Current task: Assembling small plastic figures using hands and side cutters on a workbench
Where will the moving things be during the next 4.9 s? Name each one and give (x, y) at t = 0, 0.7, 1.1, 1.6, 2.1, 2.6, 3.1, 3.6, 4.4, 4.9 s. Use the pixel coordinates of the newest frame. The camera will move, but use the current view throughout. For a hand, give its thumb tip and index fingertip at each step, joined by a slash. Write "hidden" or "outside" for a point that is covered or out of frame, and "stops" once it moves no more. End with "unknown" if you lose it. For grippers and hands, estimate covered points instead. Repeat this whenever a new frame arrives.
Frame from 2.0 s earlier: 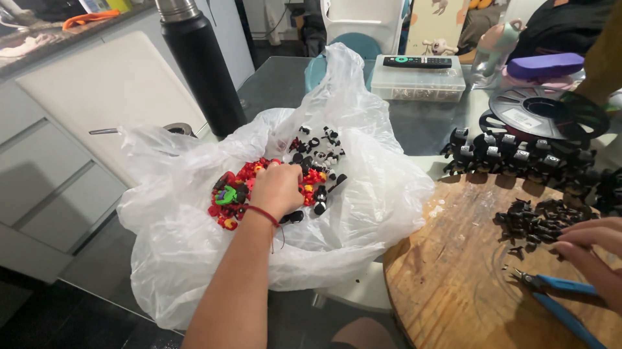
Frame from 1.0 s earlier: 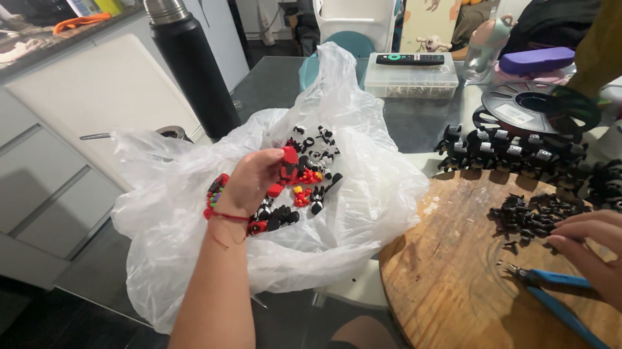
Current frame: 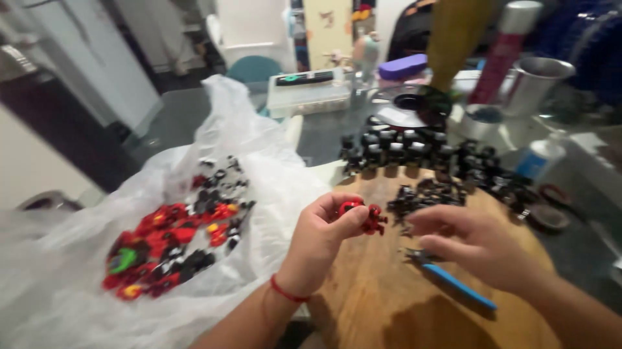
red and black plastic figure: (363, 216) (419, 224) (412, 215) (409, 213) (431, 237) (438, 247) (439, 247) (435, 240) (435, 238) (435, 234)
blue-handled side cutters: (434, 267) (434, 267) (434, 267) (449, 270) (487, 248) (480, 253) (480, 257) (468, 262) (465, 252) (460, 260)
left hand: (364, 211)/(361, 203) (427, 239)/(420, 218) (417, 225)/(410, 208) (416, 225)/(411, 206) (436, 243)/(434, 228) (442, 256)/(446, 237) (441, 254)/(448, 236) (430, 238)/(448, 223) (427, 232)/(440, 221) (427, 232)/(439, 220)
right hand: (421, 241)/(409, 223) (431, 235)/(424, 226) (452, 227)/(460, 189) (449, 302)/(445, 262) (484, 266)/(470, 234) (474, 271)/(461, 241) (472, 273)/(457, 256) (465, 276)/(443, 270) (455, 264)/(451, 241) (461, 272)/(445, 255)

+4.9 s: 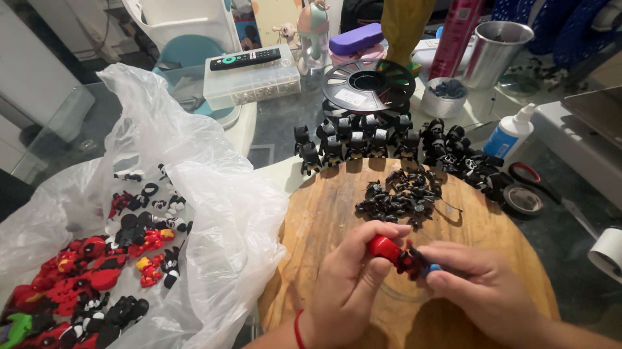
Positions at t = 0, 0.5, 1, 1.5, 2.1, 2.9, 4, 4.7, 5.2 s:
red and black plastic figure: (396, 256) (386, 263) (359, 264) (357, 259) (366, 261) (382, 273) (387, 271) (399, 267) (400, 267)
blue-handled side cutters: (428, 267) (430, 263) (476, 216) (436, 225) (425, 279) (424, 287) (420, 280) (430, 275) (438, 272)
left hand: (385, 258)/(399, 234) (380, 247)/(394, 239) (366, 252)/(371, 274) (354, 236)/(381, 237) (371, 246)/(382, 237) (378, 253)/(395, 251) (383, 267)/(394, 245) (400, 277)/(405, 232) (399, 279)/(405, 233)
right hand: (430, 279)/(411, 258) (425, 281)/(420, 240) (473, 222)/(467, 199) (427, 229)/(427, 201) (419, 303)/(408, 253) (423, 310)/(421, 253) (420, 290)/(427, 247) (440, 285)/(439, 248) (448, 265)/(443, 248)

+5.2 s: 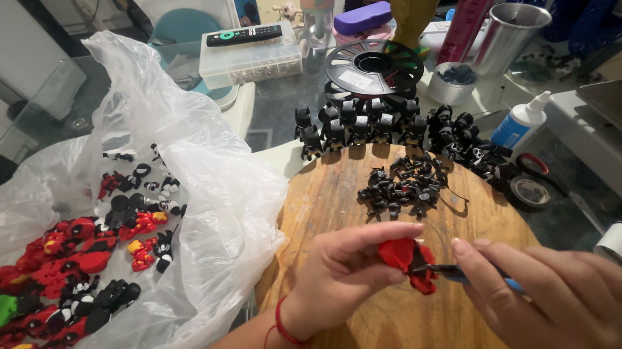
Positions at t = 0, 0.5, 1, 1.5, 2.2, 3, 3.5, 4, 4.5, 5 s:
red and black plastic figure: (408, 263) (414, 273) (416, 274) (406, 264) (396, 248) (392, 243) (387, 261) (395, 269) stops
blue-handled side cutters: (457, 273) (456, 274) (451, 282) (442, 277) (426, 270) (444, 235) (447, 252) (443, 266) stops
left hand: (407, 276)/(416, 227) (414, 290)/(422, 239) (413, 292)/(422, 238) (406, 276)/(415, 234) (396, 255)/(401, 224) (398, 262)/(383, 211) (382, 239)/(401, 229) (389, 252)/(406, 234) stops
right hand: (461, 263)/(456, 245) (495, 287)/(459, 254) (463, 279)/(453, 260) (447, 286)/(445, 248) (430, 299)/(406, 251) (437, 255)/(431, 214) (439, 252)/(438, 221) (433, 271)/(436, 234) (433, 275)/(434, 233) (438, 280)/(428, 237)

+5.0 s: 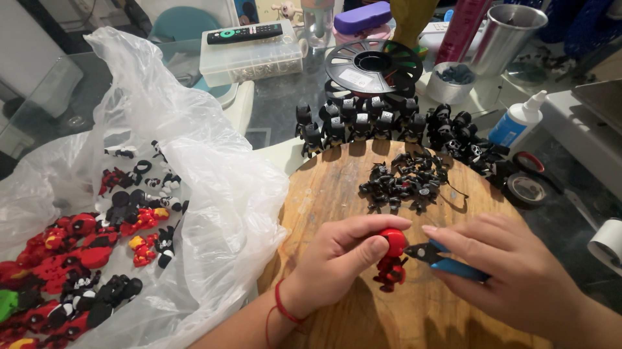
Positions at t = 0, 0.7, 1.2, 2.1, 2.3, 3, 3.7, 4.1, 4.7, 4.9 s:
red and black plastic figure: (391, 259) (393, 242) (408, 254) (394, 254) (396, 256) (399, 260) (399, 259) (401, 266) stops
blue-handled side cutters: (441, 260) (461, 229) (464, 249) (456, 266) (453, 266) (453, 269) (455, 269) (459, 286) stops
left hand: (386, 242)/(405, 226) (389, 237)/(391, 213) (407, 259)/(403, 233) (398, 262)/(407, 249) (398, 267)/(409, 252) (397, 265)/(412, 254) (418, 283)/(413, 253) (415, 282)/(419, 255) (417, 277)/(417, 257) (418, 276)/(417, 259)
right hand: (436, 272)/(426, 230) (454, 247)/(435, 227) (433, 262)/(438, 247) (448, 283)/(431, 233) (446, 284)/(427, 236) (444, 289)/(423, 241) (444, 281)/(437, 256) (440, 307)/(427, 300) (446, 313)/(437, 314) (453, 312)/(442, 319)

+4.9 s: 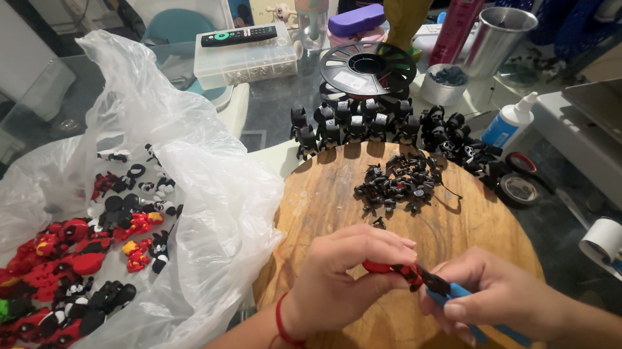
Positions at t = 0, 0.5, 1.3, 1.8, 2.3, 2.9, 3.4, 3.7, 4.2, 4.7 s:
red and black plastic figure: (394, 269) (385, 259) (393, 282) (391, 274) (390, 268) (391, 265) (391, 265) (392, 264) (390, 270) (391, 270)
blue-handled side cutters: (449, 292) (457, 271) (447, 290) (450, 289) (446, 285) (449, 283) (448, 281) (447, 280) (446, 285) (446, 287)
left hand: (410, 279)/(409, 263) (382, 266)/(388, 240) (394, 268)/(412, 263) (401, 282)/(409, 259) (403, 277)/(405, 254) (403, 274)/(404, 252) (404, 275)/(406, 252) (405, 275)/(407, 251) (398, 280)/(405, 258) (400, 285)/(405, 257)
right hand: (446, 315)/(435, 321) (440, 290)/(431, 253) (423, 293)/(434, 244) (437, 287)/(446, 245) (433, 290)/(439, 246) (434, 289)/(443, 241) (433, 287)/(443, 242) (433, 291)/(443, 250) (430, 292)/(436, 254) (427, 290)/(438, 252)

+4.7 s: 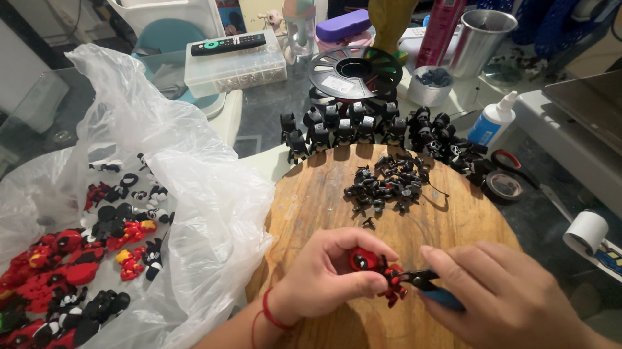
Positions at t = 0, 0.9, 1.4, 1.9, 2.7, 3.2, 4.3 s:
red and black plastic figure: (380, 271) (382, 283) (379, 301) (376, 289) (384, 270) (378, 256) (365, 233)
blue-handled side cutters: (433, 286) (438, 292) (432, 305) (458, 249) (430, 228) (427, 227) (443, 262)
small red plastic scrap: hidden hidden hidden (426, 211) (395, 212) (390, 220) (390, 220)
left hand: (389, 286)/(393, 258) (386, 291)/(398, 268) (375, 303)/(402, 272) (376, 295)/(405, 238) (395, 279)/(406, 229) (391, 264)/(393, 232) (363, 226)/(368, 227)
right hand: (415, 290)/(424, 252) (426, 300)/(433, 261) (415, 321)/(417, 273) (440, 260)/(426, 241) (419, 228)/(423, 195) (415, 230)/(423, 195) (423, 280)/(396, 243)

